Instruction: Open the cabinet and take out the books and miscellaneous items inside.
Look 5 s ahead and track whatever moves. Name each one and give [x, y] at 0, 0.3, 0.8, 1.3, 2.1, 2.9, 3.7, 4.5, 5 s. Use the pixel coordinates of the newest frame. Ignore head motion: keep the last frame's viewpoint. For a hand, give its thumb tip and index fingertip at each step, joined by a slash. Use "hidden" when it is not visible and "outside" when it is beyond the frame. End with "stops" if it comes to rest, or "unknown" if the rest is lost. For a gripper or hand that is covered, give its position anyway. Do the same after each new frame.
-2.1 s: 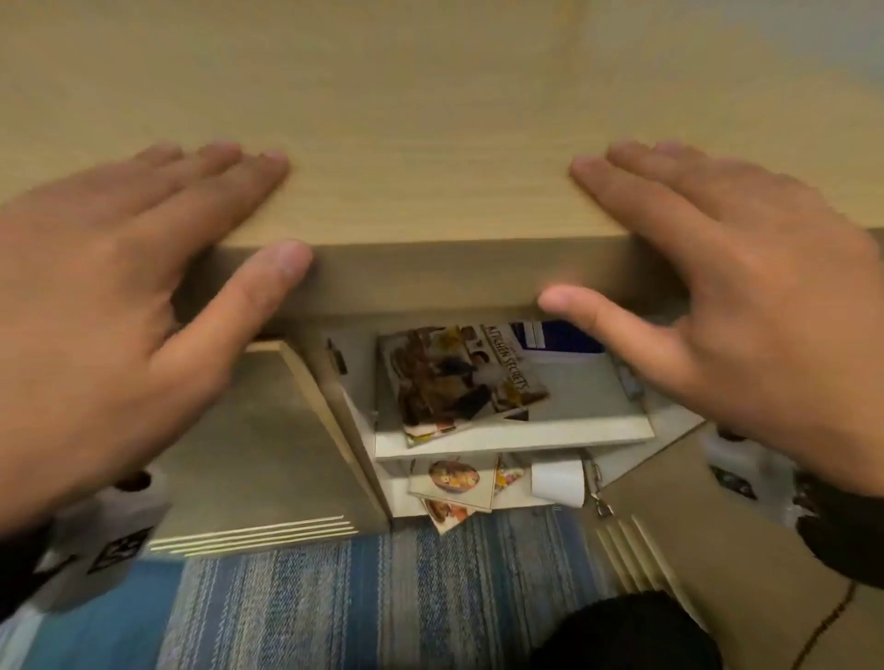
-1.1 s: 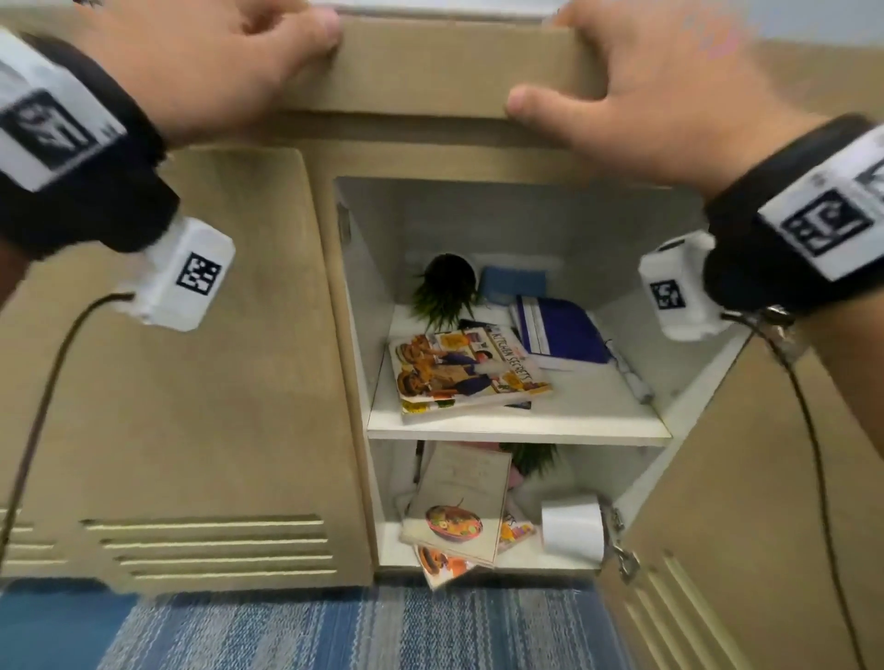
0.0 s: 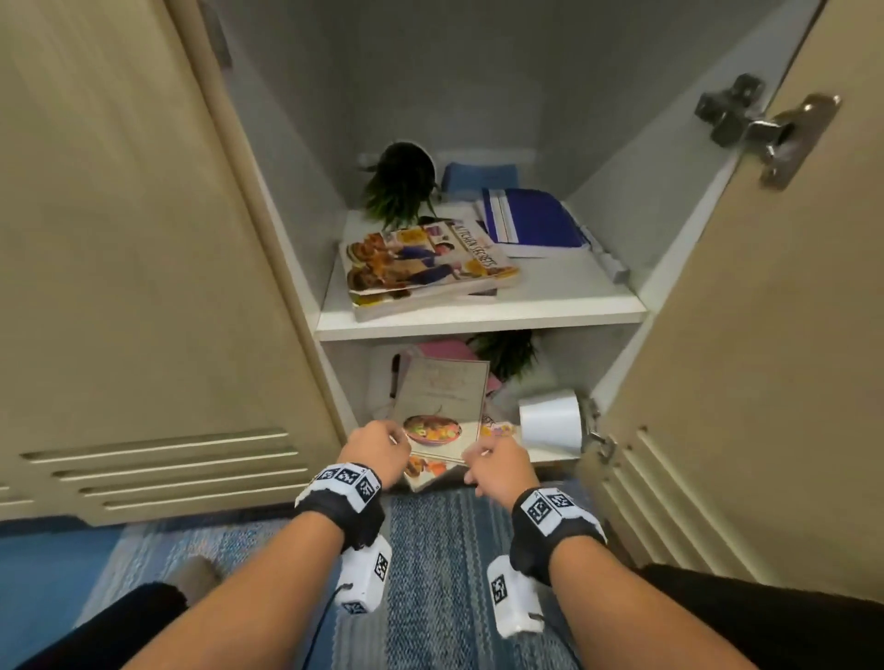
cream cookbook stacked with a colorful cookbook: [441, 410] [441, 405] [440, 439] [446, 526] [454, 511] [395, 555] outside [308, 651] [264, 646]
white cup: [551, 423] [551, 423] [551, 423] [551, 423] [555, 452] [543, 565] stops
pink spiral notebook: [449, 352] [449, 352] [449, 352] [449, 352] [449, 352] [449, 352] [449, 352] [417, 477] [368, 586]
dark blue spiral notebook: hidden hidden hidden [470, 417] [470, 417] [470, 417] [470, 417] [467, 428] [428, 533]
left hand: [404, 440]/[406, 453] [420, 428]/[399, 421] [438, 485]/[396, 457] [422, 545]/[411, 548] [430, 544]/[428, 519] [371, 584]/[371, 555] outside [307, 585]/[279, 565] [365, 583]/[359, 564]
right hand: [472, 458]/[460, 464] [452, 436]/[463, 466] [458, 476]/[457, 480] [472, 546]/[472, 544] [519, 466]/[577, 467] [504, 594]/[558, 595] outside/[407, 665] [451, 481]/[484, 477] [408, 604]/[416, 583]

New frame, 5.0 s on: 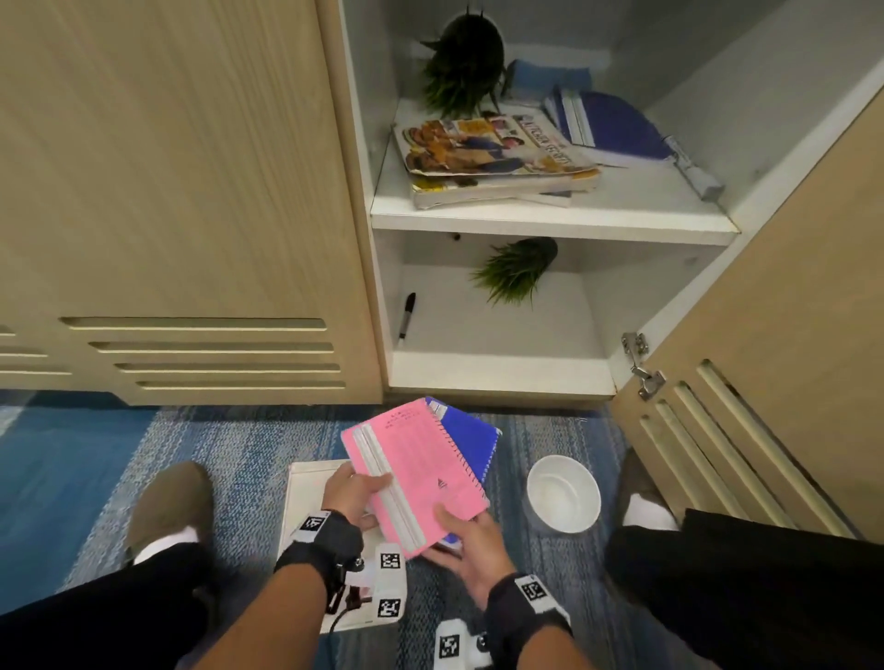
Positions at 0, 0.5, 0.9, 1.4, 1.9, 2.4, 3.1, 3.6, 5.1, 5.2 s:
pink spiral notebook: [414, 475] [369, 554] [355, 606] stops
dark blue spiral notebook: [466, 441] [466, 565] [479, 590] stops
Kitchen Secrets cookbook: [495, 156] [495, 156] [495, 156] [507, 146] [497, 147] [608, 110] [653, 212] [662, 241] [427, 522] [427, 522]
black restaurant guide book: hidden hidden hidden hidden [558, 185] [558, 185] [510, 177] [460, 245] [323, 532] [323, 532]
left hand: [391, 484]/[385, 468] [342, 545]/[333, 551] [391, 474]/[385, 476] [515, 180]/[500, 146] [524, 176]/[505, 161] [638, 128]/[593, 168] [527, 235]/[517, 209] [426, 325]/[467, 286] [369, 473]/[382, 467] [402, 434]/[409, 434]
right hand: [434, 506]/[441, 490] [502, 573]/[510, 576] [474, 494]/[463, 506] [584, 169]/[571, 174] [603, 88]/[609, 147] [611, 133]/[590, 129] [740, 143]/[712, 157] [732, 179]/[711, 189] [459, 458]/[445, 468] [467, 421]/[454, 432]

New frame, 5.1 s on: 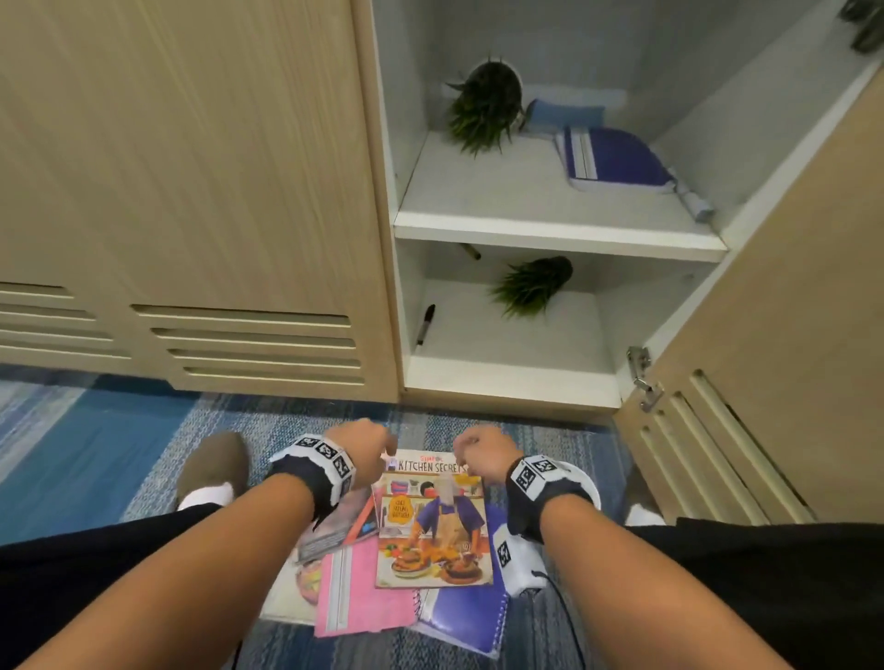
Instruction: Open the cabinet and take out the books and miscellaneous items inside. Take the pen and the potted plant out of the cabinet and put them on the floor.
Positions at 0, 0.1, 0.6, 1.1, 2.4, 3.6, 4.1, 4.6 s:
black pen: [425, 325] [425, 325] [431, 314] [435, 305] [430, 420] outside [475, 658] [475, 658]
grass plant in small black pot: [533, 283] [533, 283] [533, 283] [520, 284] [480, 320] [512, 427] stops
left hand: [380, 458]/[392, 455] [412, 423]/[419, 426] [447, 346]/[442, 324] [440, 337]/[436, 319] [419, 438]/[424, 430] outside [469, 664]/outside [463, 412]/[475, 421]
right hand: [463, 451]/[450, 460] [472, 416]/[460, 425] [540, 308]/[544, 300] [528, 300]/[531, 272] [498, 339]/[506, 327] [506, 450]/[522, 446] [523, 439]/[521, 436] [551, 366]/[534, 356]

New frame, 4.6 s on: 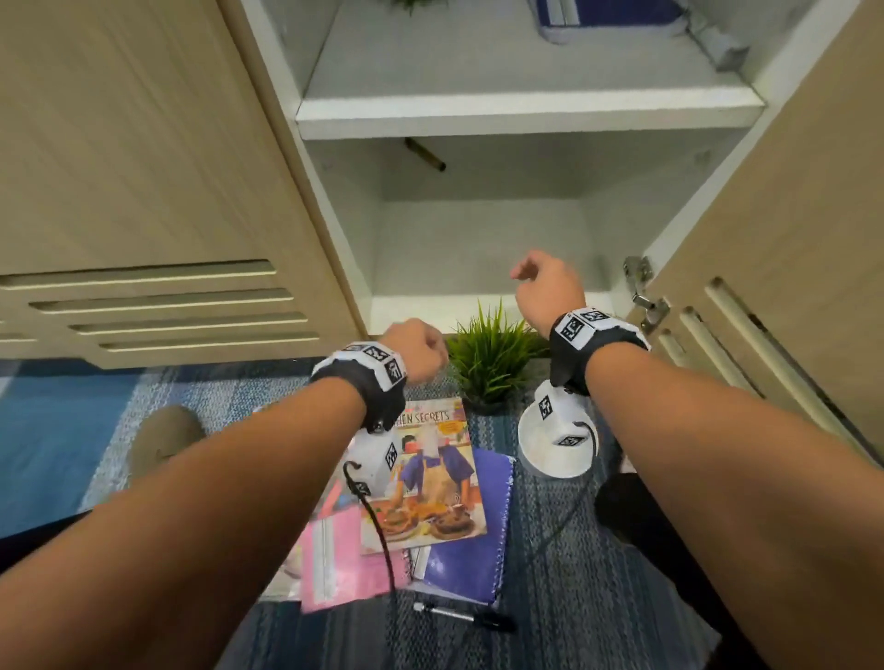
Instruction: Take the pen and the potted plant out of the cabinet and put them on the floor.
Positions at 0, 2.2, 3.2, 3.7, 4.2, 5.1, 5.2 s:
gold marker with black cap: [425, 155] [455, 171] [389, 653] [425, 658] hidden hidden hidden
dark blue spiral notebook: [608, 14] [608, 14] [608, 14] [608, 14] [608, 14] outside outside
white marker: [714, 40] [714, 40] [714, 40] [714, 40] [714, 40] [685, 24] [681, 22]
left hand: [432, 357]/[447, 366] [457, 172]/[430, 161] [370, 606]/[379, 608] [397, 620]/[399, 600] [454, 402]/[439, 405] [603, 52]/outside [609, 44]/[581, 12]
right hand: [533, 290]/[511, 280] [539, 304]/[533, 281] [458, 522]/[456, 533] [452, 511]/[448, 525] [482, 357]/[474, 358] [659, 91]/[673, 58] [662, 97]/[671, 65]

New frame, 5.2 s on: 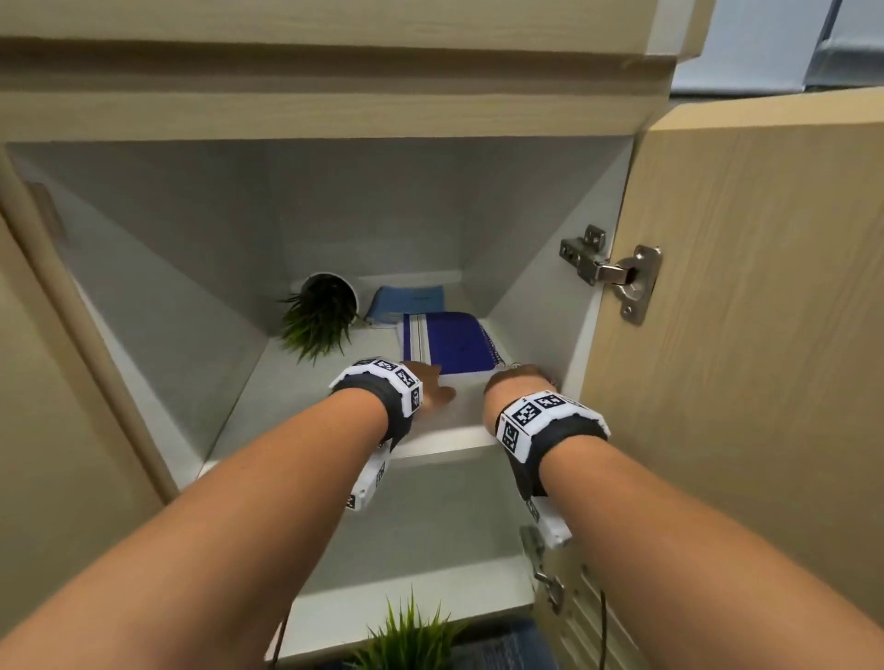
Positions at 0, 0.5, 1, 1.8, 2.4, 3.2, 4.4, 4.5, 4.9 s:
dark blue spiral notebook: [449, 343] [377, 427] [217, 648] outside hidden hidden hidden hidden hidden
white marker: [493, 384] [476, 386] [377, 669] outside hidden hidden hidden hidden hidden
grass plant in white pot: [320, 314] [320, 314] [320, 314] [320, 314] [320, 314] [335, 306] [359, 393] [362, 399] [365, 408]
light blue spiral notebook: [405, 303] [405, 303] [405, 303] [405, 303] [405, 303] [406, 306] [442, 380] [443, 383] [450, 385]
left hand: [454, 391]/[435, 363] [397, 499]/[380, 430] [169, 657]/[181, 629] outside [318, 351]/[306, 351] [350, 311]/[332, 269] [311, 376]/[313, 346] [302, 378]/[299, 346] [299, 452]/[380, 335]
right hand: [497, 425]/[502, 395] [474, 408]/[488, 402] outside outside [360, 377]/[369, 389] [411, 330]/[419, 323] [394, 445]/[440, 402] [401, 445]/[441, 404] [417, 465]/[432, 418]

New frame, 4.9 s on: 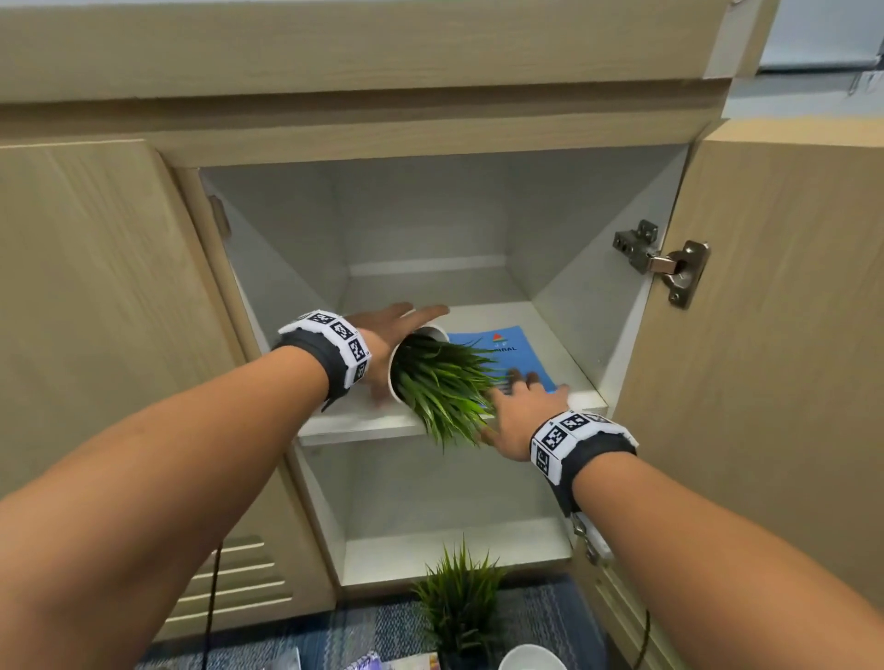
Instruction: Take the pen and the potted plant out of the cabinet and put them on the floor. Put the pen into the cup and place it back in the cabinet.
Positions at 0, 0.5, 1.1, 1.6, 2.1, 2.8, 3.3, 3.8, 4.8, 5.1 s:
grass plant in white pot: [437, 377] [432, 344] [351, 581] outside outside outside stops
light blue spiral notebook: [504, 361] [515, 382] outside outside outside stops
left hand: [382, 412]/[446, 316] [415, 394]/[410, 312] outside/[325, 557] outside outside outside outside outside outside outside
right hand: [477, 428]/[487, 389] [517, 429]/[493, 388] outside outside outside outside outside outside outside outside

